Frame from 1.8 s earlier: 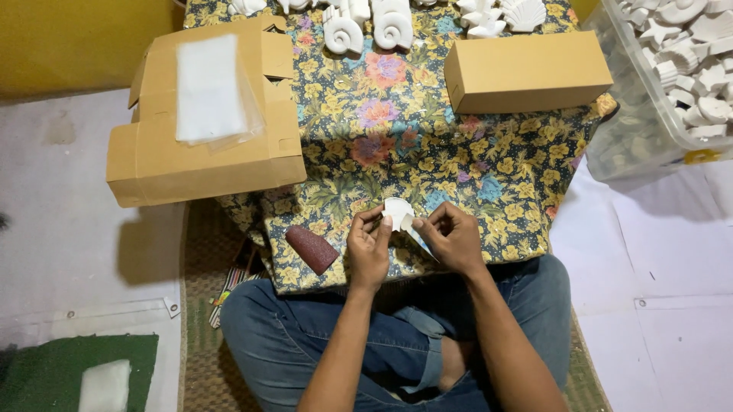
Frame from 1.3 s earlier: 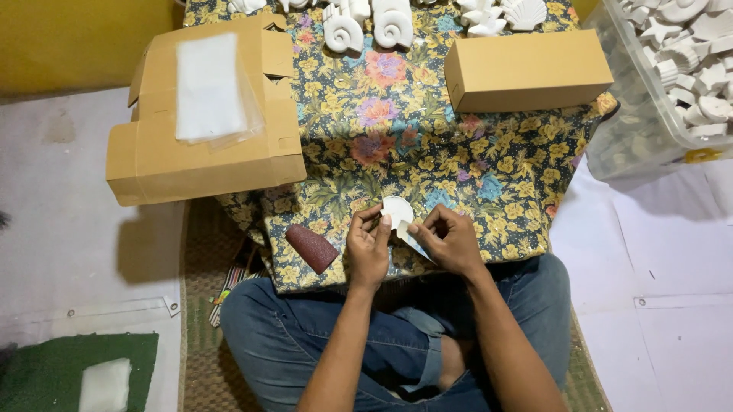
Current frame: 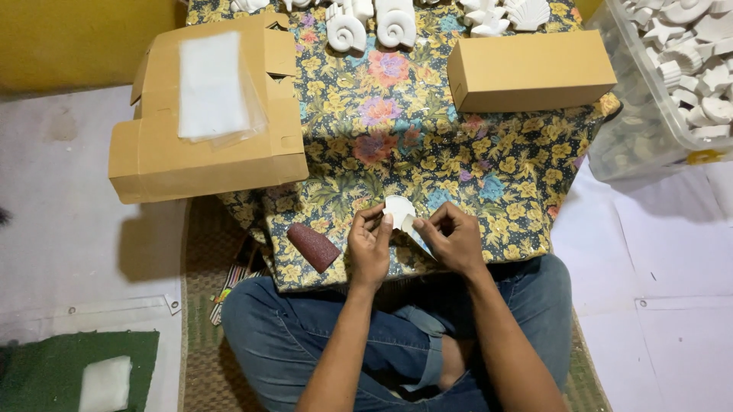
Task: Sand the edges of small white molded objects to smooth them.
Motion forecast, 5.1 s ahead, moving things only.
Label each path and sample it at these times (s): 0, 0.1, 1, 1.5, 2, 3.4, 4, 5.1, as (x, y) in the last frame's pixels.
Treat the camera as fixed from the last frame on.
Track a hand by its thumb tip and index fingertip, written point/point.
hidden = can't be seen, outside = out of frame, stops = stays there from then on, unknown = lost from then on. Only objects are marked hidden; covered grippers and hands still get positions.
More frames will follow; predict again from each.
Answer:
right hand: (414, 219)/(427, 228) (414, 220)/(425, 229) (419, 215)/(431, 223) (422, 211)/(431, 220) (419, 213)/(428, 216) (417, 219)/(428, 222) (420, 216)/(427, 219) (427, 210)/(433, 215)

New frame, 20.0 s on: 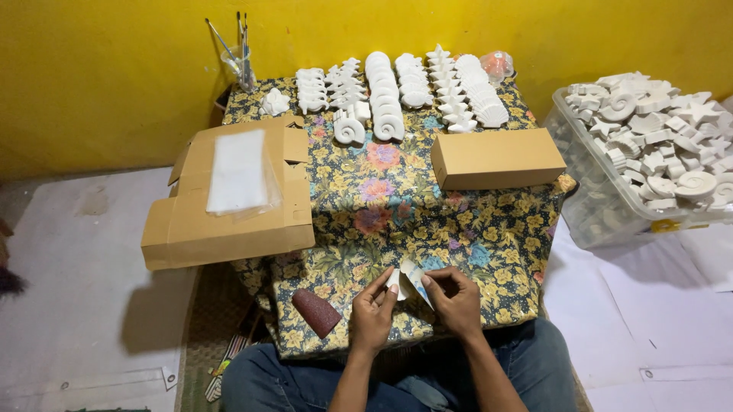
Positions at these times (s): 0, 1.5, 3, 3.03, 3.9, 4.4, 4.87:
pale blue-and-white sandpaper piece: (416, 279) (417, 279) (429, 277) (430, 277) (426, 299) (425, 300) (442, 283)
right hand: (424, 279)/(425, 276) (428, 279)/(430, 275) (433, 274)/(433, 269) (433, 275)/(433, 270) (427, 292)/(426, 286) (427, 293)/(425, 287) (446, 274)/(445, 275)

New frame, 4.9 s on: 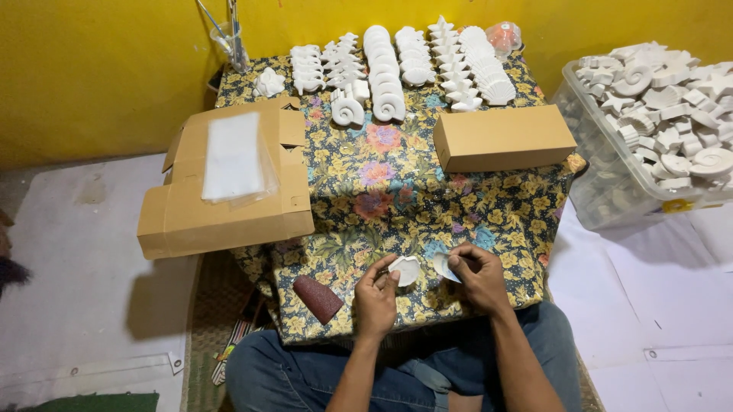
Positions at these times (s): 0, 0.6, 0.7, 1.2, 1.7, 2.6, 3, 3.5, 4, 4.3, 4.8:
small white molded seashell: (404, 270) (399, 266) (399, 265) (401, 265) (401, 268) (400, 265) stops
pale blue-and-white sandpaper piece: (444, 267) (401, 320) (394, 324) (399, 328) (405, 315) (413, 319) (410, 325) (401, 311) (404, 307) (421, 279) (412, 266)
left hand: (398, 273)/(393, 255) (395, 271)/(389, 254) (398, 272)/(393, 258) (396, 271)/(390, 255) (396, 270)/(391, 254) (393, 266)/(384, 252) (391, 267)/(384, 252) (388, 267)/(380, 246) (388, 266)/(380, 246) (389, 267)/(381, 245) (403, 279)/(391, 247)
right hand: (448, 257)/(447, 259) (403, 304)/(407, 307) (396, 307)/(401, 308) (400, 313)/(405, 315) (406, 302)/(409, 303) (416, 306)/(419, 310) (412, 309)/(398, 284) (406, 300)/(397, 265) (409, 294)/(401, 260) (433, 268)/(432, 272) (416, 260)/(426, 257)

